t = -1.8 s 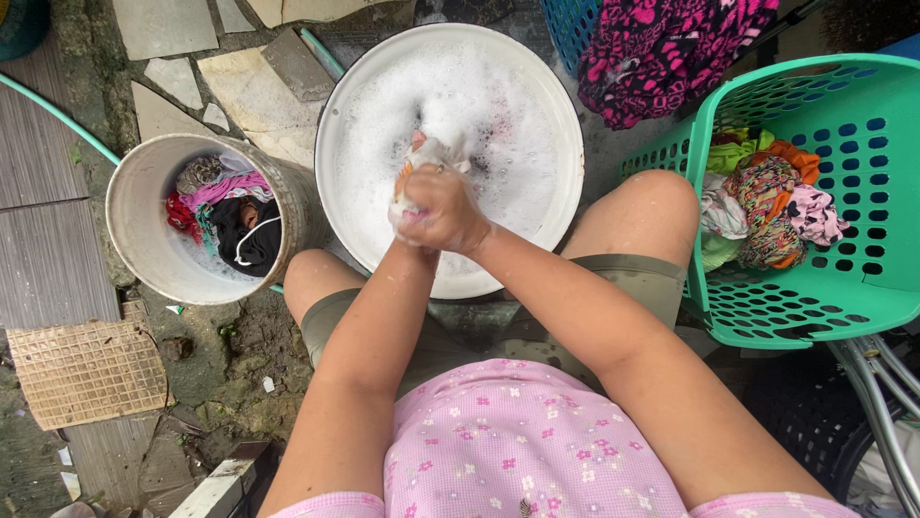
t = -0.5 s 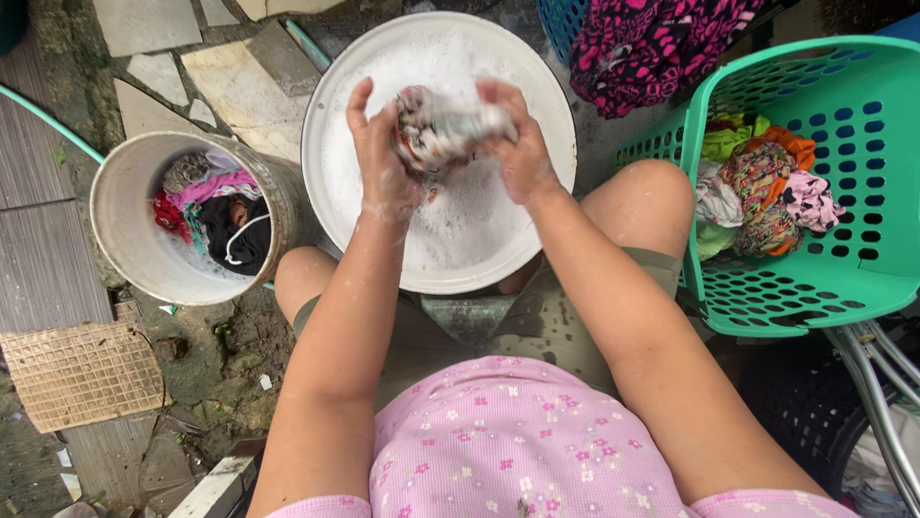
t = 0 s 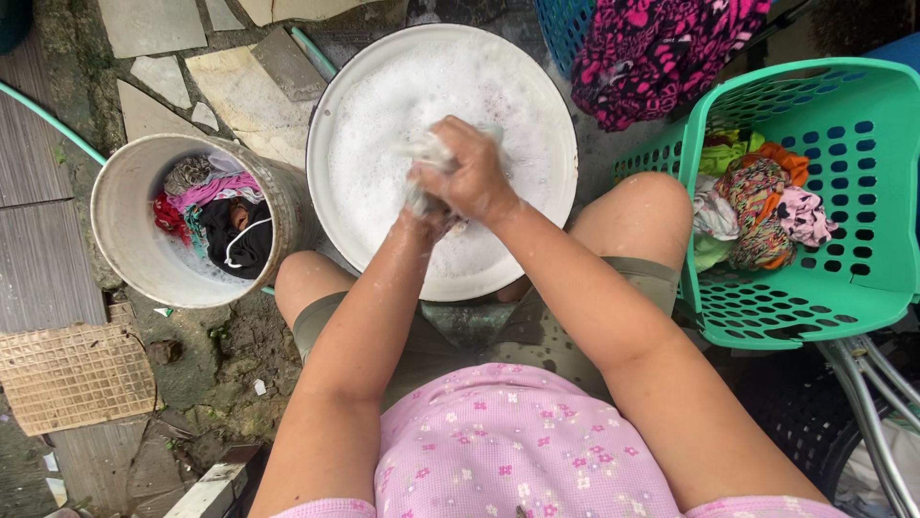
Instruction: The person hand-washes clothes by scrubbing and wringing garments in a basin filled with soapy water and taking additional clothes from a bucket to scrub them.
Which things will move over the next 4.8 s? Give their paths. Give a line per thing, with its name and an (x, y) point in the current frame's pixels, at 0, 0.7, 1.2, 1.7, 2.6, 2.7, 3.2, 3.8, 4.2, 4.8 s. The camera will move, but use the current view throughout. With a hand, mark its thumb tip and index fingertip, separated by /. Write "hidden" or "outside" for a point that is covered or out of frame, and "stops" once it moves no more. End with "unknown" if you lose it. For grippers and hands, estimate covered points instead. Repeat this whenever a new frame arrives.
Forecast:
white multicolor patterned garment: (436, 170) (446, 161) (480, 161) (450, 168) (461, 171) (472, 173) (459, 175) (435, 146) (435, 149) (469, 183)
left hand: (433, 137)/(461, 144) (432, 143)/(449, 147) (451, 194)/(443, 177) (440, 140)/(458, 130) (442, 142)/(464, 145) (443, 144)/(464, 147) (473, 164)/(459, 166) (430, 117)/(454, 128) (403, 137)/(417, 114) (441, 144)/(461, 153)
right hand: (427, 152)/(440, 144) (418, 161)/(426, 153) (485, 134)/(485, 119) (429, 160)/(456, 164) (428, 158)/(454, 153) (434, 156)/(460, 155) (467, 179)/(465, 148) (421, 168)/(444, 167) (467, 212)/(462, 156) (445, 152)/(460, 154)

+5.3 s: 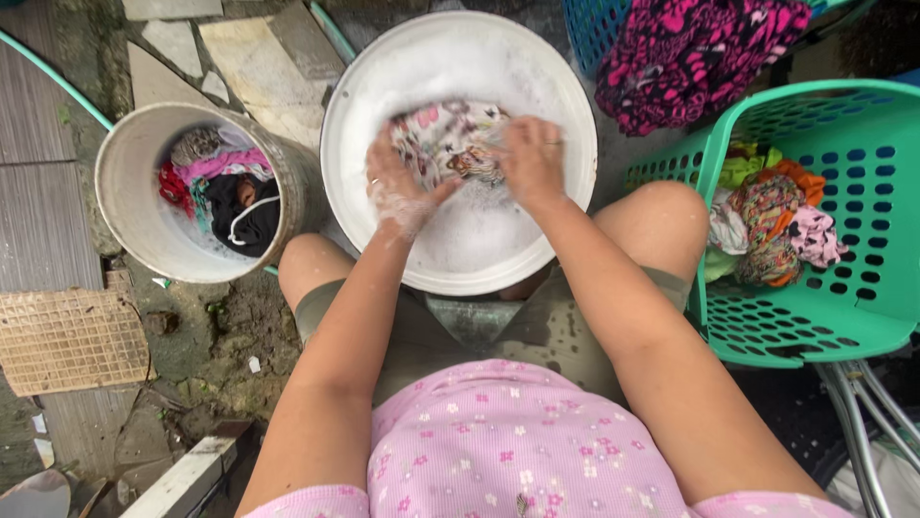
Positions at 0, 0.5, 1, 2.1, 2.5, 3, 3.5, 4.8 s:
white multicolor patterned garment: (453, 141) (440, 139) (489, 144) (450, 185) (519, 130) (764, 173) stops
lime green garment: hidden hidden hidden hidden hidden (489, 174) (474, 148) (466, 145)
left hand: (446, 167)/(394, 131) (466, 193)/(434, 139) (490, 175)/(478, 133) (470, 151)/(469, 155) (460, 146)/(451, 133) (497, 160)/(494, 167) (439, 96)/(471, 107) (403, 139)/(410, 140)
right hand: (509, 153)/(519, 141) (478, 176)/(471, 159) (543, 103)/(489, 112) (450, 175)/(454, 171) (572, 111)/(561, 100) (658, 113)/(608, 85) (488, 147)/(487, 127) (538, 123)/(539, 128)

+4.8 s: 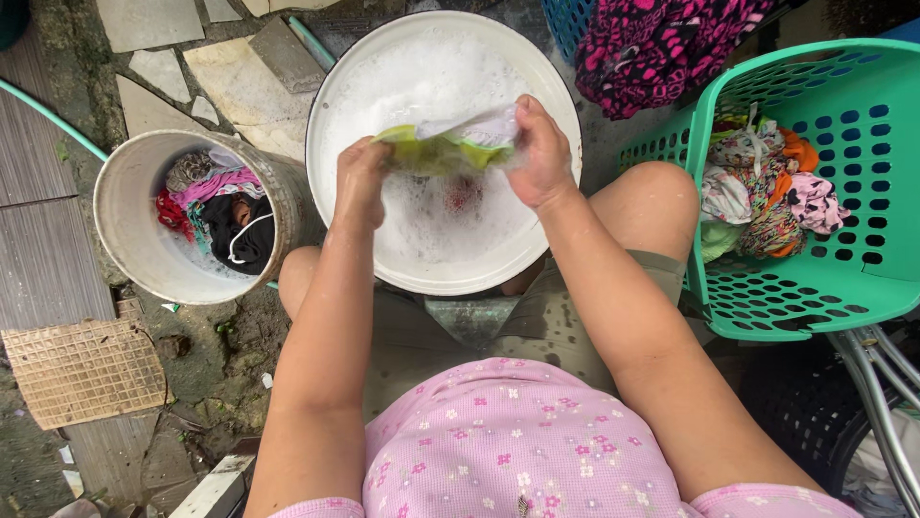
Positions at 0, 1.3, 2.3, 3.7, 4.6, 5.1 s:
lime green garment: (446, 148) (446, 188) (430, 126) (475, 185) (478, 143) (466, 170)
left hand: (383, 148)/(390, 148) (436, 125)/(462, 134) (416, 121)/(422, 90) (441, 126)/(469, 145) (448, 122)/(475, 120) (414, 165)/(428, 153)
right hand: (514, 120)/(516, 125) (429, 200)/(447, 196) (461, 191)/(463, 147) (450, 131)/(462, 133) (419, 173)/(441, 181) (504, 102)/(518, 124)

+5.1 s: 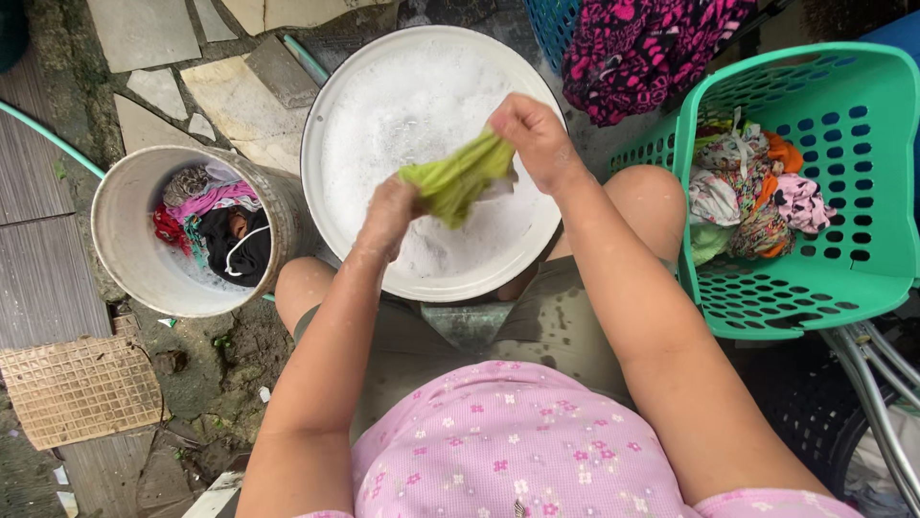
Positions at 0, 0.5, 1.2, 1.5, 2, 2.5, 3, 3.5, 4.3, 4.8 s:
lime green garment: (459, 178) (447, 179) (457, 199) (454, 195) (447, 199) (453, 184) (435, 184) (462, 207) (435, 191) (440, 181)
left hand: (407, 176)/(421, 164) (416, 161)/(417, 165) (414, 152)/(429, 186) (446, 208)/(451, 190) (429, 182)/(437, 173) (422, 141)/(443, 158) (387, 137)/(411, 163) (443, 157)/(461, 169) (407, 162)/(428, 160) (431, 144)/(451, 148)
right hand: (493, 111)/(507, 132) (472, 163)/(486, 160) (448, 129)/(469, 142) (486, 122)/(490, 126) (456, 147)/(445, 147) (425, 159)/(441, 173) (451, 137)/(457, 147) (451, 149)/(464, 155) (454, 147)/(447, 146) (418, 157)/(426, 164)

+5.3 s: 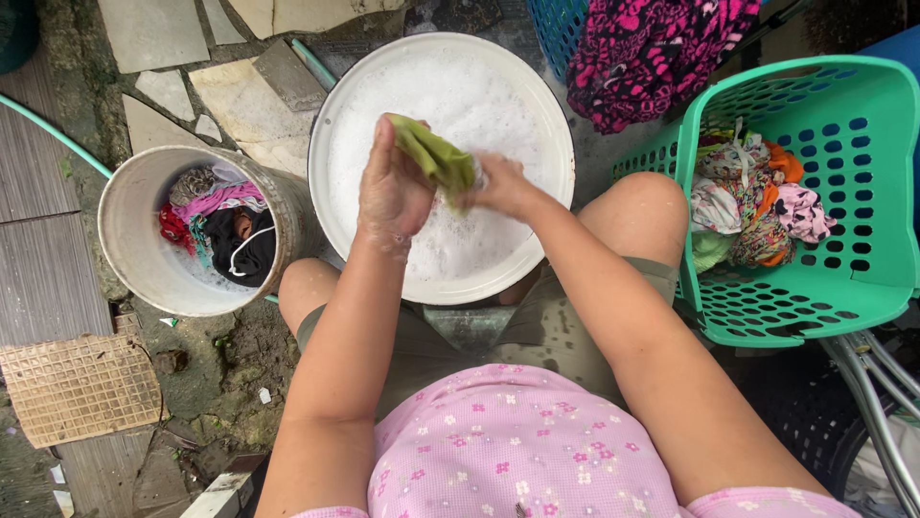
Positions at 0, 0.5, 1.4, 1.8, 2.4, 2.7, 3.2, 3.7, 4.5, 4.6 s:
lime green garment: (436, 158) (434, 163) (479, 168) (448, 166) (445, 156) (439, 147) (440, 184) (471, 182) (496, 162) (488, 186)
left hand: (385, 129)/(410, 133) (355, 121)/(387, 124) (444, 150)/(462, 138) (437, 142)/(436, 126) (449, 161)/(436, 112) (425, 141)/(388, 96) (432, 145)/(436, 132) (441, 150)/(460, 172) (466, 159)/(490, 164) (453, 170)/(471, 161)
right hand: (456, 183)/(463, 153) (460, 173)/(452, 147) (493, 143)/(486, 99) (459, 163)/(463, 158) (470, 207)/(461, 178) (495, 144)/(474, 118) (420, 186)/(423, 174) (473, 133)/(474, 118) (490, 103)/(495, 91) (504, 153)/(471, 135)

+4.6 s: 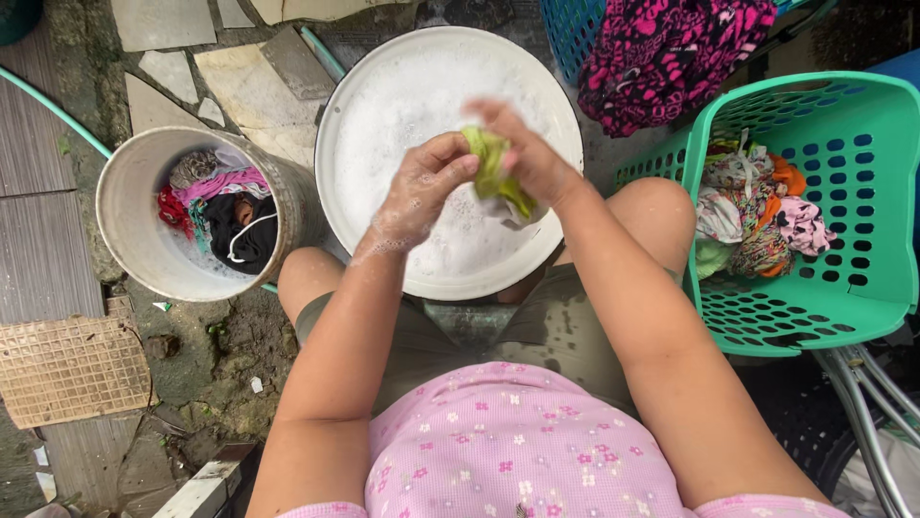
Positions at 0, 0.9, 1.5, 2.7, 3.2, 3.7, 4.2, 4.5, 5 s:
lime green garment: (497, 176) (483, 154) (511, 160) (457, 145) (455, 190) (467, 162) (479, 163) (481, 173) (800, 156)
left hand: (463, 158)/(481, 149) (496, 205)/(502, 190) (453, 138)/(465, 125) (453, 139)/(466, 141) (440, 197)/(428, 171) (407, 128)/(439, 123) (506, 138)/(494, 146) (489, 128)/(478, 145) (445, 210)/(431, 192)
right hand: (517, 142)/(482, 122) (466, 111)/(482, 84) (459, 135)/(472, 156) (439, 175)/(455, 169) (491, 207)/(479, 173) (468, 173)/(480, 110) (472, 135)/(453, 152) (493, 132)/(474, 139) (735, 96)/(711, 40)

